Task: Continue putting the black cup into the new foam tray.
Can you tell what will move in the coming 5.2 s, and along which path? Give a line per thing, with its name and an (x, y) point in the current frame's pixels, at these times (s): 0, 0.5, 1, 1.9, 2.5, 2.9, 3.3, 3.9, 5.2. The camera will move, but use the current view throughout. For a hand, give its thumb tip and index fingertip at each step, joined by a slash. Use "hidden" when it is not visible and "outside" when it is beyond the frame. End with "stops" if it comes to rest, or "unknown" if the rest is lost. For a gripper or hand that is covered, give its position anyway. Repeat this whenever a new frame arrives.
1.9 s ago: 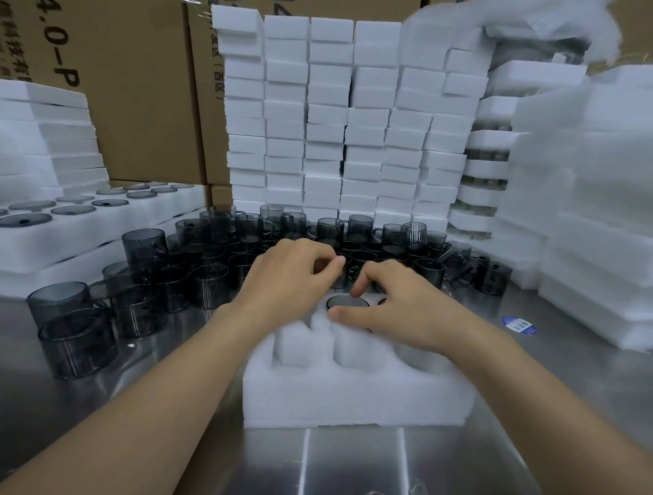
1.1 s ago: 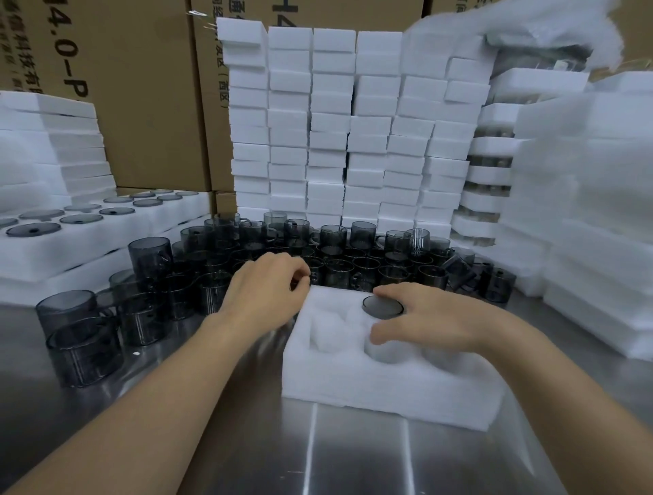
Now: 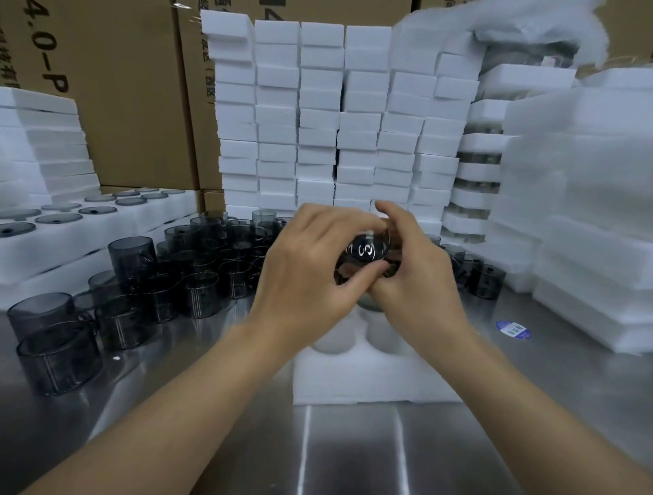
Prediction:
smoky black glass cup: (364, 252) (367, 216) (368, 216) (370, 216) (344, 221) (336, 218) (330, 218) (351, 213) (347, 214)
left hand: (376, 259)/(373, 226) (380, 240)/(350, 187) (381, 241)/(349, 183) (383, 242)/(356, 185) (339, 200)/(394, 244) (328, 197)/(375, 236) (321, 197)/(362, 235) (318, 199)/(370, 218) (332, 206)/(351, 218)
right hand: (362, 275)/(371, 207) (373, 253)/(380, 181) (365, 254)/(383, 182) (373, 249)/(387, 182) (345, 252)/(365, 195) (343, 249)/(356, 188) (340, 246)/(352, 184) (349, 250)/(377, 203) (373, 213)/(336, 247)

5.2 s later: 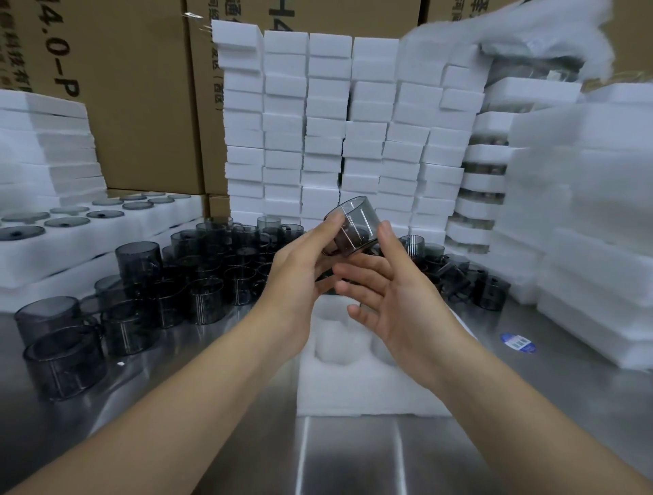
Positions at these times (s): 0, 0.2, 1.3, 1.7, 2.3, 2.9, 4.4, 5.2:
smoky black glass cup: (354, 225) (356, 237) (336, 292) (336, 298) (343, 310) (338, 306) hidden hidden
smoky black glass cup: (139, 264) (139, 264) (139, 264) (139, 264) (139, 264) (139, 264) (386, 231) (370, 213)
left hand: (340, 217)/(358, 229) (352, 224)/(354, 238) (352, 297)/(334, 271) (355, 301)/(334, 276) (391, 322)/(367, 274) (378, 323)/(376, 288) (388, 258)/(371, 190) (362, 200)/(392, 220)
right hand: (380, 225)/(342, 257) (367, 235)/(363, 241) (421, 253)/(415, 263) (417, 258)/(411, 267) (405, 272)/(398, 280) (454, 299)/(447, 307) (422, 224)/(400, 212) (369, 248)/(393, 181)

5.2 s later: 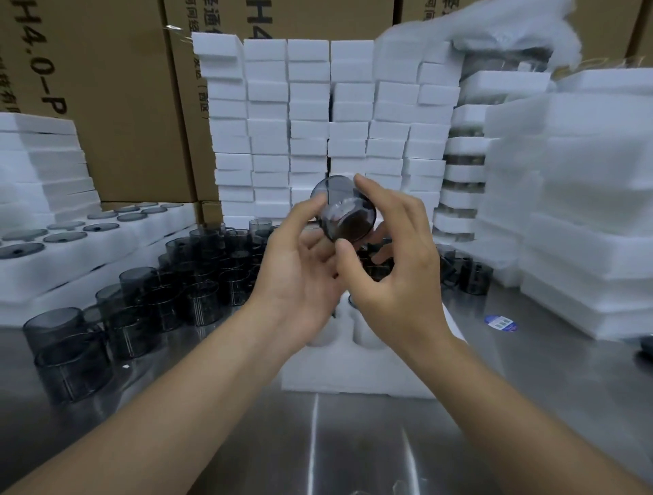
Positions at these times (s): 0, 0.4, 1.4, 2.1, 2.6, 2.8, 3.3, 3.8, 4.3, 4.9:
smoky black glass cup: (345, 210) (342, 209) (353, 232) (349, 253) (347, 264) (333, 262) (357, 323) (350, 332) (321, 292) (310, 295)
left hand: (336, 199)/(368, 215) (331, 197)/(376, 221) (345, 224)/(355, 239) (350, 239)/(336, 234) (348, 234)/(344, 252) (341, 228)/(339, 249) (353, 252)/(340, 272) (390, 293)/(354, 288) (310, 219)/(309, 266) (340, 261)/(284, 289)
right hand: (347, 243)/(364, 180) (341, 229)/(367, 178) (364, 233)/(335, 249) (364, 230)/(339, 257) (361, 233)/(332, 271) (363, 229)/(341, 256) (353, 254)/(343, 265) (360, 264)/(355, 281) (315, 289)/(328, 259) (357, 257)/(356, 258)

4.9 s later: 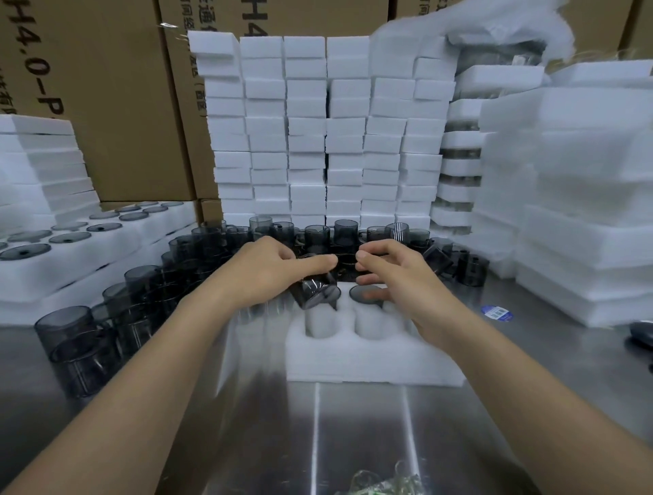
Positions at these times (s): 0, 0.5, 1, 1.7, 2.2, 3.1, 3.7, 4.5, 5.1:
smoky black glass cup: (312, 289) (317, 313) (325, 316) (322, 321) stops
smoky black glass cup: (207, 297) (207, 297) (207, 297) (207, 297) (216, 309) (233, 330) (337, 264) (365, 225) (360, 209)
left hand: (341, 256)/(287, 284) (358, 309)/(304, 292) (355, 307)/(307, 296) (385, 307)/(367, 264) (279, 261)/(272, 237) (254, 341)/(268, 299) (337, 278)/(366, 238) (361, 251)/(346, 207) (332, 192)/(368, 239)
right hand: (357, 252)/(356, 253) (353, 263)/(351, 260) (351, 265)/(347, 264) (366, 282)/(359, 261) (361, 274)/(357, 261) (357, 273)/(348, 270) (347, 279)/(340, 238) (363, 259)/(371, 193) (360, 242)/(380, 186)

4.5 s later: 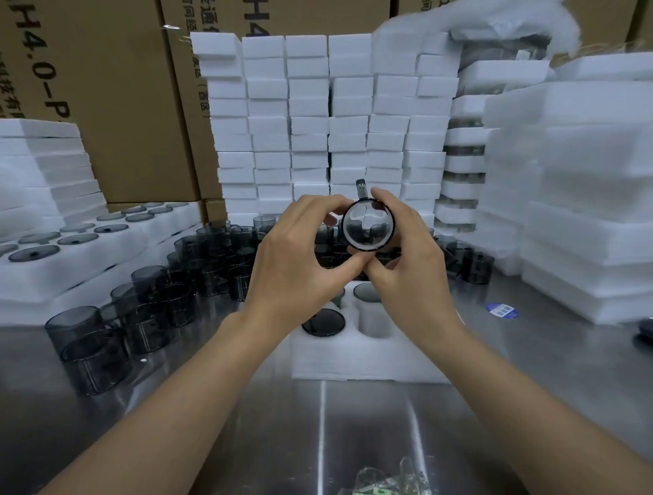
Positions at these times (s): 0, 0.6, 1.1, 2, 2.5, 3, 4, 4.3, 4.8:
smoky black glass cup: (367, 223) (362, 208) (353, 211) (354, 205) (372, 211) (352, 213) (347, 221) (361, 243) (375, 288)
left hand: (364, 250)/(349, 206) (335, 191)/(371, 237) (334, 196)/(367, 235) (352, 209)/(350, 218) (366, 249)/(343, 199) (358, 237)/(336, 192) (349, 248)/(334, 190) (370, 267)/(358, 201) (318, 255)/(337, 226)
right hand: (366, 257)/(374, 191) (363, 240)/(383, 184) (347, 246)/(377, 189) (351, 237)/(374, 208) (396, 225)/(365, 225) (368, 229)/(345, 230) (378, 225)/(360, 236) (357, 234)/(355, 234) (362, 273)/(374, 289)

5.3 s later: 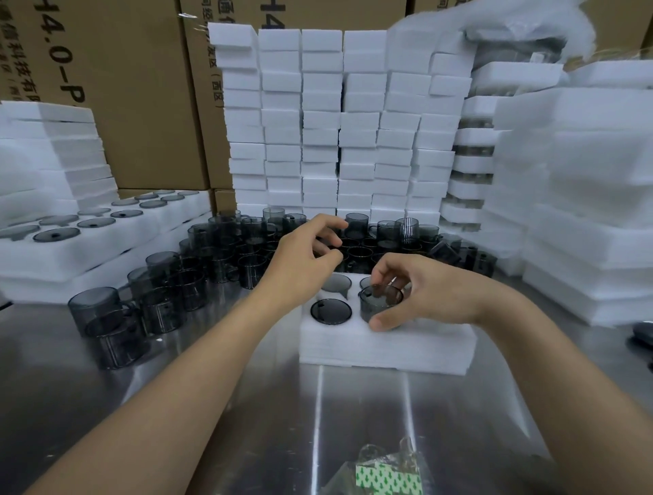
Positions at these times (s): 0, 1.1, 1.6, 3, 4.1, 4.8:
smoky black glass cup: (116, 339) (116, 339) (134, 333) (384, 194) (389, 201) (389, 202)
left hand: (333, 253)/(348, 228) (198, 214)/(199, 207) (178, 339)/(171, 281) (392, 224)/(351, 177) (397, 227)/(359, 180) (395, 226)/(360, 180)
right hand: (371, 325)/(373, 287) (315, 312)/(322, 281) (314, 311)/(322, 282) (366, 227)/(403, 178) (379, 230)/(407, 179) (380, 230)/(406, 178)

